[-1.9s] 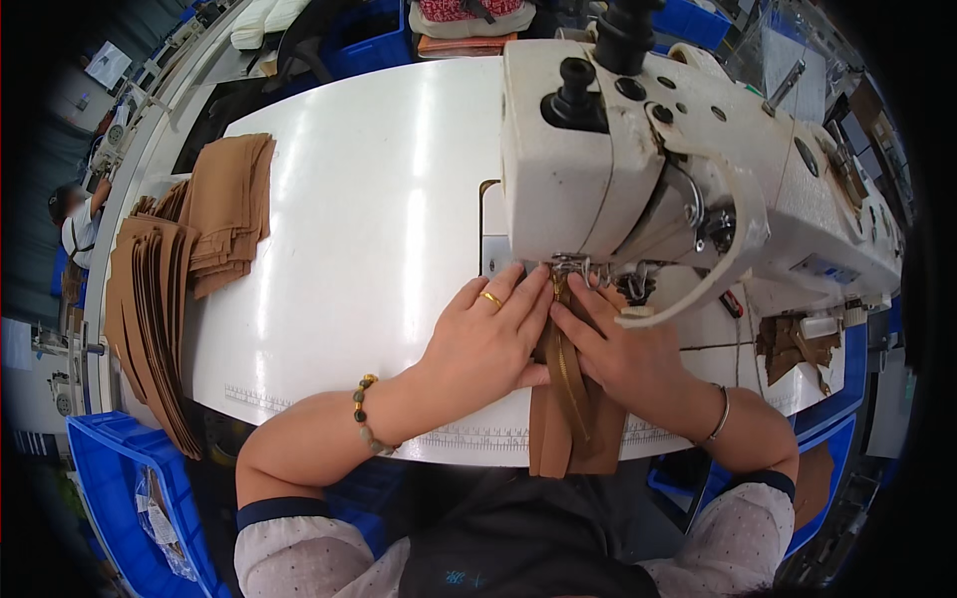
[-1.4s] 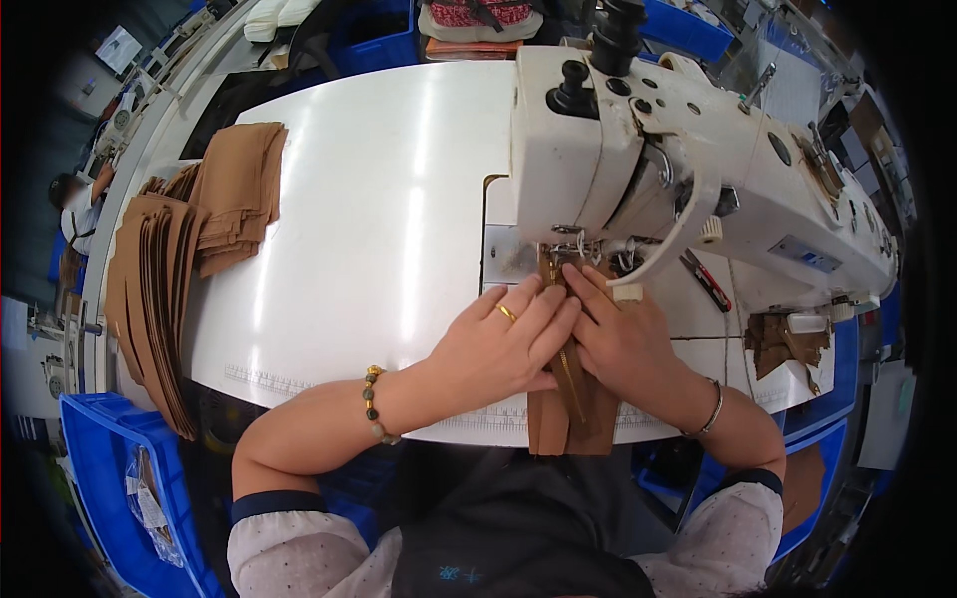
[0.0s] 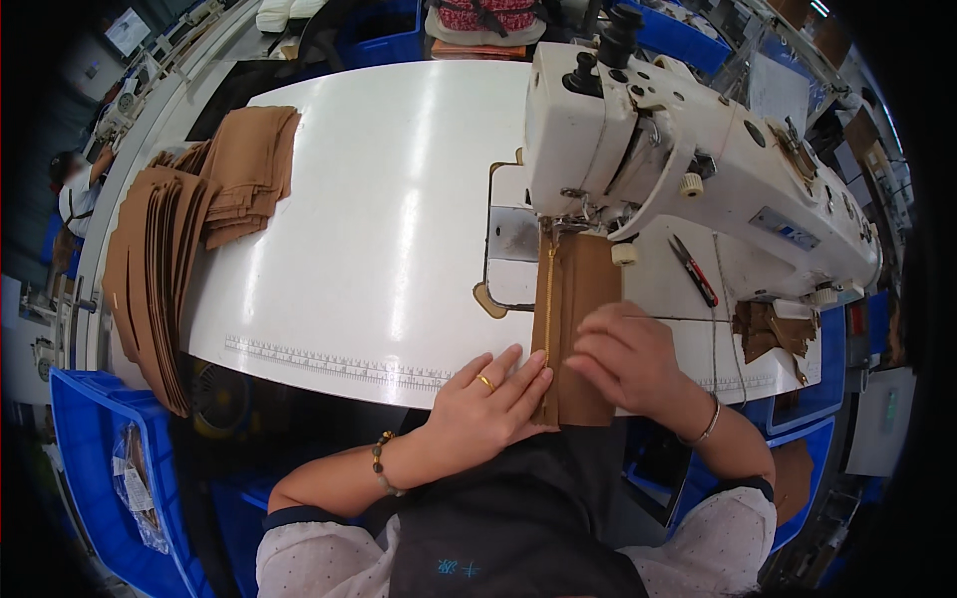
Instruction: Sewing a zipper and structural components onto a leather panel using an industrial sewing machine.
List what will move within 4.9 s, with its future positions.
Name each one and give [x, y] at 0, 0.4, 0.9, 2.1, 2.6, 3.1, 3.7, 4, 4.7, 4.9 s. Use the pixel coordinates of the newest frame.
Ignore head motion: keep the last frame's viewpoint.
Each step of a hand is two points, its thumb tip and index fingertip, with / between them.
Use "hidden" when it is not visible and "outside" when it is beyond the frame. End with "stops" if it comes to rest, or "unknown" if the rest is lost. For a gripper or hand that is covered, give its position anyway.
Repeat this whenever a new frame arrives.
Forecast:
brown fabric strip with gold zipper: [576, 326] [567, 331] [569, 329] [595, 394] [602, 395] [601, 396] [535, 344] [537, 341] [548, 328] [549, 330]
brown leather panel with zipper slot: [127, 277] [127, 277] [126, 269] [495, 372] [497, 387] [498, 371] [499, 334] stops
left hand: [536, 418]/[543, 372] [531, 442]/[537, 394] [146, 291]/[137, 286] [570, 416]/[576, 363] [523, 313]/[544, 261] [520, 295]/[541, 250] [523, 232]/[528, 211] [512, 286]/[523, 248] [523, 296]/[538, 251] [524, 301]/[539, 255]
right hand: [564, 377]/[581, 345] [544, 361]/[544, 279] [549, 362]/[549, 276] [552, 335]/[544, 280] [563, 330]/[548, 281] [562, 336]/[551, 283] [568, 336]/[540, 284] [565, 337]/[542, 285] [567, 335]/[550, 290] [566, 339]/[551, 292]

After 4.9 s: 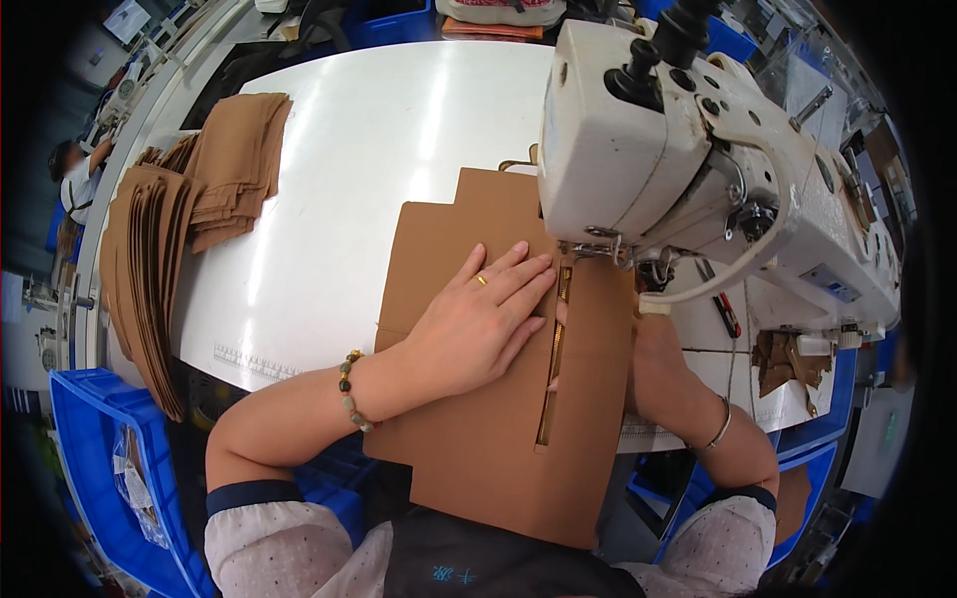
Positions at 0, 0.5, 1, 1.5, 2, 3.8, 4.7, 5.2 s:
red and black thread snips: [722, 306] [722, 306] [722, 306] [722, 306] [722, 306] [722, 306] [722, 306] [714, 282]
left hand: [531, 321]/[551, 270] [532, 318]/[553, 268] [526, 315]/[553, 268] [523, 319]/[555, 274] [527, 307]/[551, 276] [548, 322]/[553, 269] stops

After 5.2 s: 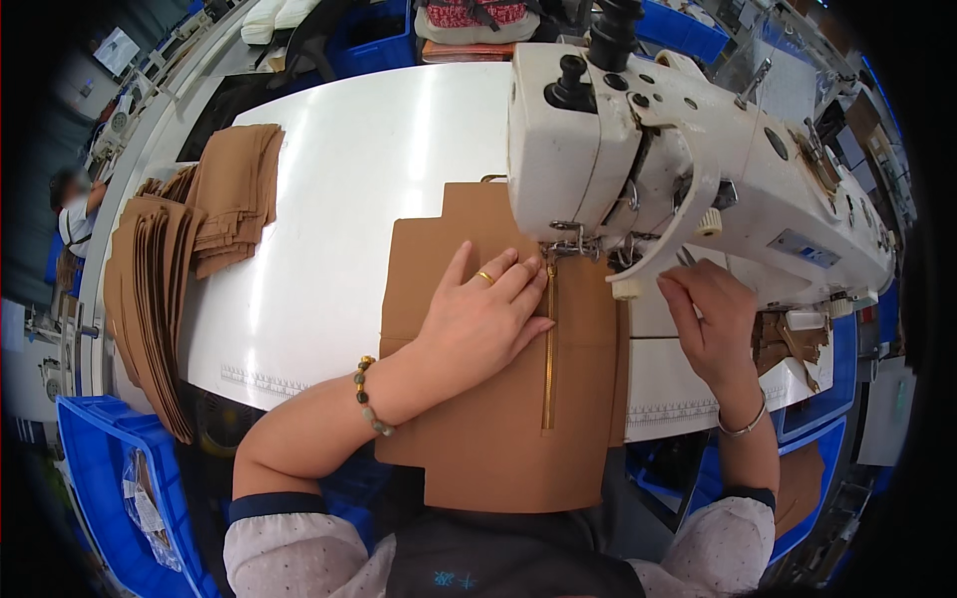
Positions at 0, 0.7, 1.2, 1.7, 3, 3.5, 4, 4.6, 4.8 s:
brown fabric strip with gold zipper: [550, 347] [552, 347] [550, 350] [548, 351] [551, 337] [548, 331] [547, 322] [571, 367] [572, 369]
brown leather panel with zipper slot: [504, 347] [502, 346] [502, 347] [500, 348] [502, 329] [499, 326] stops
red and black thread snips: [694, 269] [706, 288] [714, 301] [703, 287] stops
left hand: [541, 322]/[539, 273] [543, 320]/[541, 270] [541, 326]/[540, 275] [534, 328]/[545, 295] [538, 341]/[537, 272] [537, 336]/[535, 268] [521, 462]/[542, 396] [500, 377]/[488, 389] [503, 378]/[489, 384]
right hand: [666, 282]/[673, 276] [646, 240]/[644, 231] [620, 261]/[620, 261] [564, 310]/[560, 279] [556, 326]/[558, 272] [559, 313]/[561, 275] [597, 347]/[606, 324] [551, 424]/[553, 408] [557, 423]/[555, 408]

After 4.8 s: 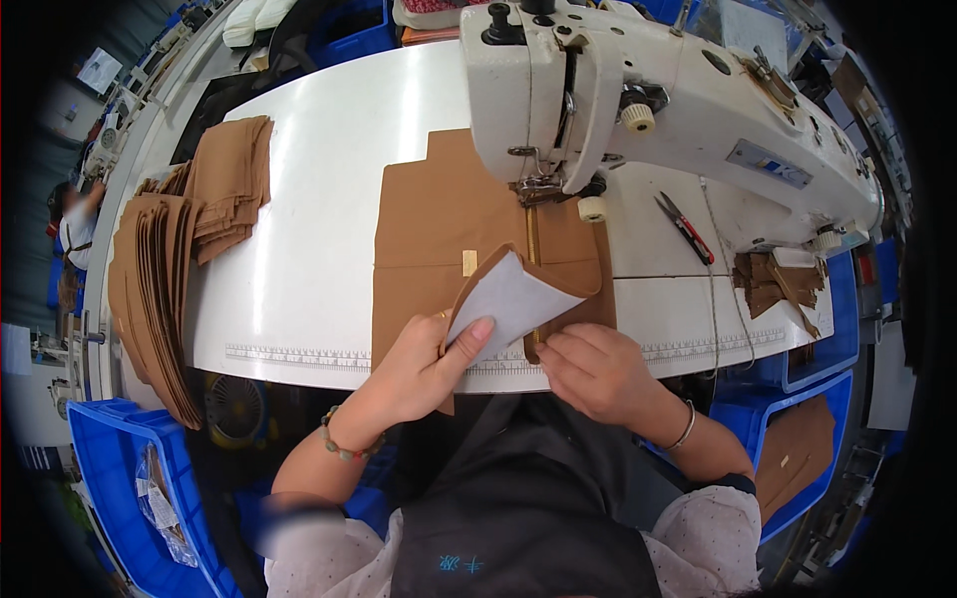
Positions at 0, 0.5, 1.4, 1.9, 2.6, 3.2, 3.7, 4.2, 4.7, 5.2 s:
brown fabric strip with gold zipper: [559, 311] [559, 312] [532, 279] [532, 279] [532, 276] [533, 273] [534, 238] [531, 231] [529, 223] hidden
brown leather panel with zipper slot: [484, 266] [483, 265] [490, 275] [490, 275] [490, 273] [488, 270] [485, 230] [485, 214] [478, 199] [463, 176]
left hand: [489, 317]/[480, 333] [489, 318]/[474, 347] [506, 403]/[532, 358] [513, 412]/[531, 357] [510, 393]/[524, 362] [523, 372]/[519, 280] [526, 316]/[519, 231] [526, 327]/[522, 262] [527, 306]/[522, 247] [532, 293]/[519, 241]
right hand: [551, 370]/[548, 353] [553, 370]/[553, 358] [555, 408]/[541, 384] [555, 410]/[551, 390] [553, 382]/[541, 351] [548, 370]/[549, 306] [552, 325]/[547, 262] [547, 313]/[544, 265] [543, 297]/[540, 243] [538, 278]/[538, 226]

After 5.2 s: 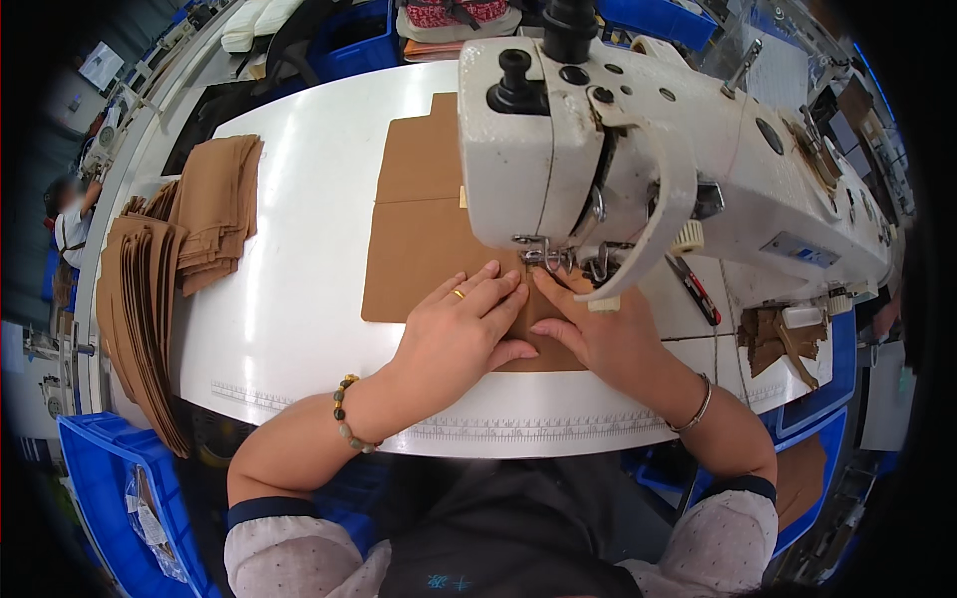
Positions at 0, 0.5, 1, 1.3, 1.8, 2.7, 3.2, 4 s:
brown fabric strip with gold zipper: hidden hidden hidden hidden hidden hidden [639, 285] [618, 275]
brown leather panel with zipper slot: [461, 221] [457, 218] [459, 215] [451, 210] [445, 211] [445, 205] [620, 275] [611, 273]
left hand: [529, 352]/[517, 295] [523, 351]/[520, 284] [527, 345]/[518, 283] [528, 337]/[519, 273] [527, 334]/[518, 272] [528, 329]/[516, 270] [512, 321]/[510, 281] [494, 341]/[506, 285]
right hand: [535, 335]/[539, 279] [535, 334]/[541, 283] [555, 312]/[550, 286] [545, 310]/[542, 284] [547, 306]/[548, 286] [547, 299]/[551, 279] [531, 339]/[549, 315] [527, 362]/[531, 331]

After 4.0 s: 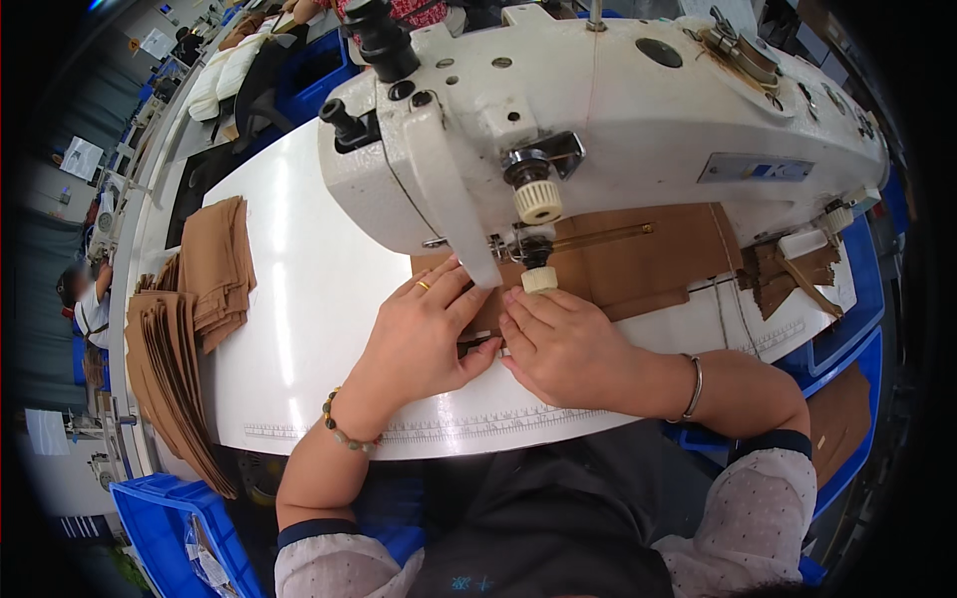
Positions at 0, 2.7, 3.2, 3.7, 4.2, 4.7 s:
brown fabric strip with gold zipper: [591, 247] [575, 246] [579, 248] [588, 246] [599, 233] [647, 323]
brown leather panel with zipper slot: [583, 247] [570, 243] [573, 244] [577, 241] [582, 236] [611, 257]
left hand: [484, 339]/[482, 282] [489, 323]/[482, 274] [487, 329]/[478, 276] [501, 336]/[489, 272] [535, 318]/[556, 278] [562, 301]/[580, 253]

